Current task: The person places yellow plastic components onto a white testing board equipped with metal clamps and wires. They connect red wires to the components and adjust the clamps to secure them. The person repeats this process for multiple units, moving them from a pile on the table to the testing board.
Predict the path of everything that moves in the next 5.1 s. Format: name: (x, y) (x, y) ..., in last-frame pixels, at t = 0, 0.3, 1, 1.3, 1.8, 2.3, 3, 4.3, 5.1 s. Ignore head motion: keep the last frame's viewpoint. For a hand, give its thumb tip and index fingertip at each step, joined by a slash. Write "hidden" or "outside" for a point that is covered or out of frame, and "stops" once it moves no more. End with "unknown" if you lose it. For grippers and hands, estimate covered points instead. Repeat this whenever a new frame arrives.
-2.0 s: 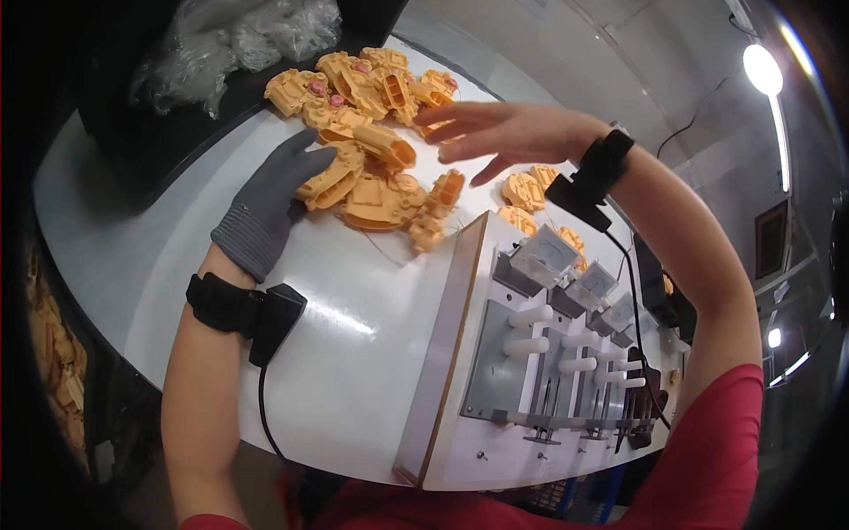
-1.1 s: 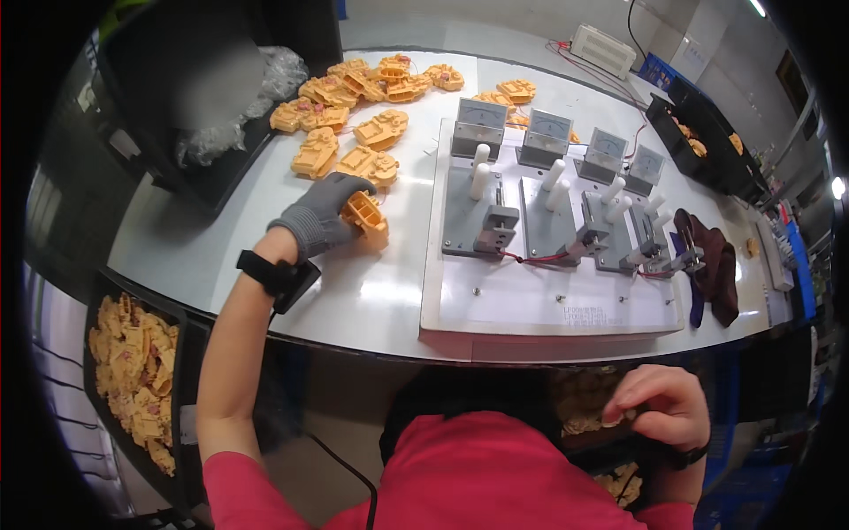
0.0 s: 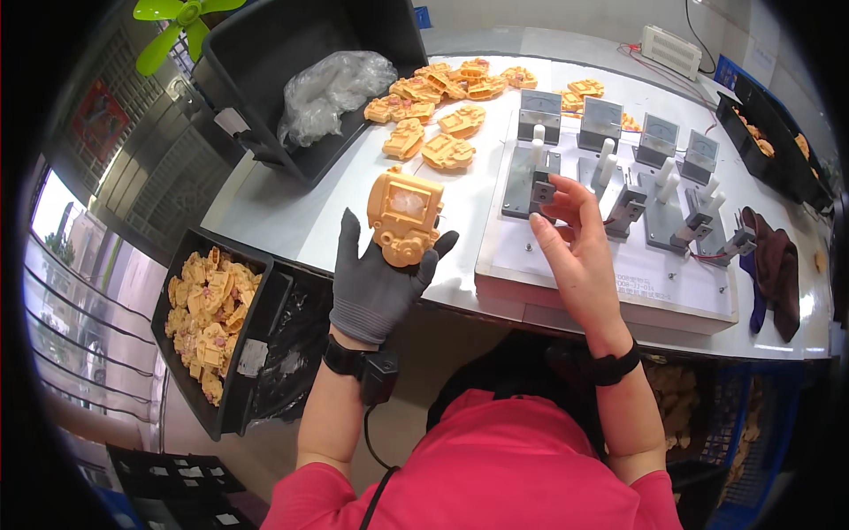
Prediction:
yellow plastic gearbox: (405, 216) (414, 202) (482, 121) (511, 110) (496, 117) (520, 118) (533, 149) stops
yellow plastic gearbox: (448, 152) (448, 152) (448, 152) (448, 152) (448, 152) (448, 152) (448, 152) (418, 126) (517, 58)
gray metal sliding clamp: (543, 193) (542, 197) (539, 212) (532, 212) (529, 212) (527, 213) (540, 197) stops
left hand: (348, 212)/(414, 200) (373, 204)/(408, 189) (461, 119)/(458, 100) (484, 84)/(494, 83) (467, 83)/(487, 94) (521, 141)/(531, 98) (453, 100)/(445, 76) (386, 108)/(416, 103) (510, 54)/(523, 72)
right hand: (536, 224)/(551, 182) (535, 227)/(549, 185) (520, 240)/(530, 204) (519, 239)/(529, 203) (520, 239)/(532, 202) (520, 238)/(532, 203) (537, 235)/(565, 191) (638, 224)/(654, 200) (615, 228)/(627, 200)

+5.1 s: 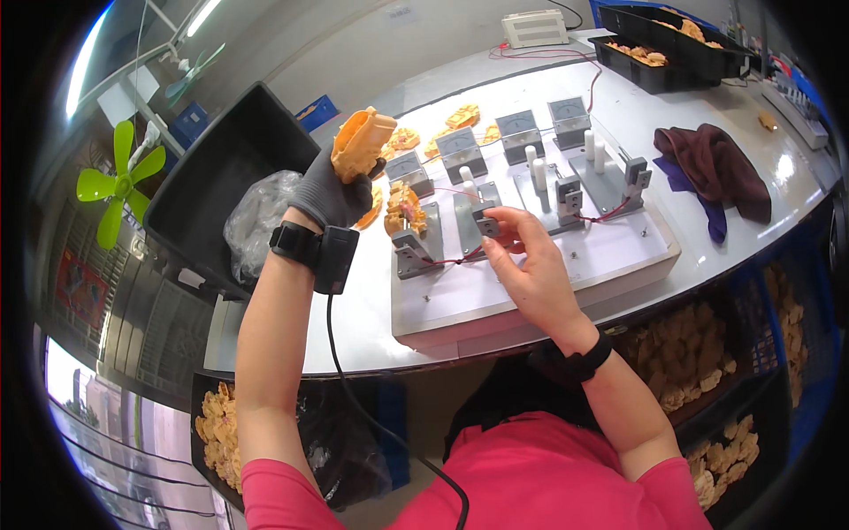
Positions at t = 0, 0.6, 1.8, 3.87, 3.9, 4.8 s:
yellow plastic gearbox: (361, 143) (423, 153) (469, 190) stops
yellow plastic gearbox: (365, 207) (365, 207) (365, 207) (354, 206) (358, 203) (358, 259)
left hand: (353, 143)/(372, 150) (418, 140)/(407, 141) (342, 312)/(326, 283) (366, 222)/(351, 198) (372, 211)/(356, 187) (394, 265)/(389, 240)
right hand: (488, 246)/(490, 215) (484, 251)/(489, 231) (493, 283)/(497, 271) (518, 283)/(519, 276) (518, 285)/(519, 277) (535, 261)/(538, 257)

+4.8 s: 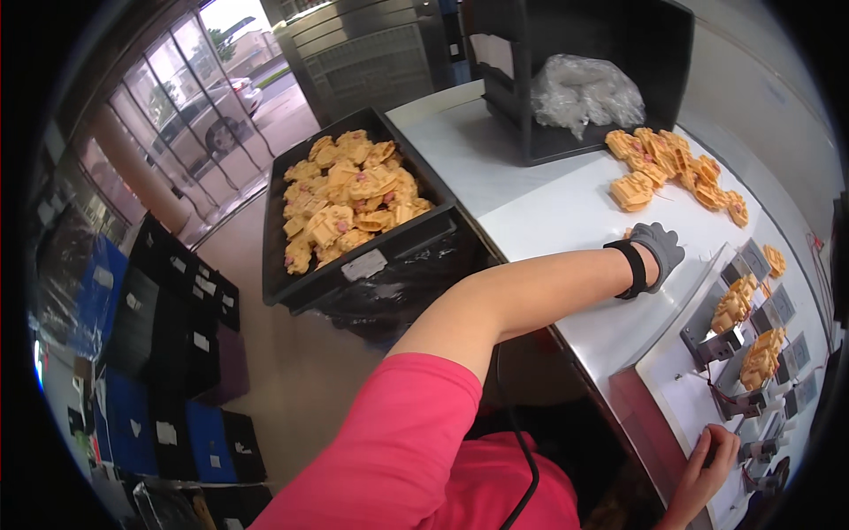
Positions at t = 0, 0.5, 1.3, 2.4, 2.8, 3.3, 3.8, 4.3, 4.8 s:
yellow plastic gearbox: (637, 236) (646, 271) (748, 289) (802, 341) (802, 371) (780, 409) stops
gray metal sliding clamp: hidden hidden (759, 446) (748, 458) (747, 459) (748, 457) (756, 447) hidden hidden
left hand: (648, 279)/(664, 257) (637, 234)/(642, 217) (719, 218)/(728, 246) (794, 315)/(806, 295) (808, 369)/(821, 335) (768, 410)/(785, 392) (615, 297)/(635, 258) (599, 312)/(608, 301) (609, 317)/(614, 309)
right hand: (709, 436)/(711, 434) (716, 452)/(733, 439) (745, 460)/(764, 449) (739, 461)/(753, 456) (739, 463)/(752, 455) (738, 464)/(754, 455) (741, 468)/(743, 467) (728, 476)/(727, 476) (725, 476)/(730, 480)

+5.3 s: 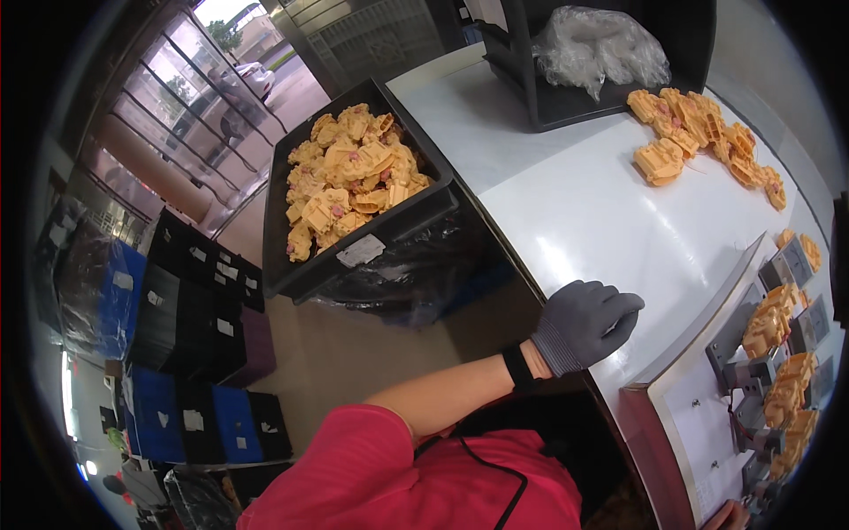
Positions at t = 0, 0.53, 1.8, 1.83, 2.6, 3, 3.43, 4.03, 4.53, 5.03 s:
left hand: (629, 315)/(635, 304) (630, 312)/(635, 303) (631, 313)/(636, 304) (631, 312)/(636, 304) (628, 312)/(634, 303) (628, 312)/(637, 303) (629, 310)/(638, 303) (627, 311)/(635, 305) (595, 295)/(608, 287) (590, 293)/(604, 286)
right hand: (732, 495)/(731, 502) (732, 494)/(732, 501) (730, 495)/(736, 498) (731, 495)/(736, 498) (731, 495)/(734, 501) (733, 494)/(735, 498) (734, 493)/(735, 499) (729, 498)/(733, 499) (706, 511)/(716, 511) (703, 512)/(715, 512)

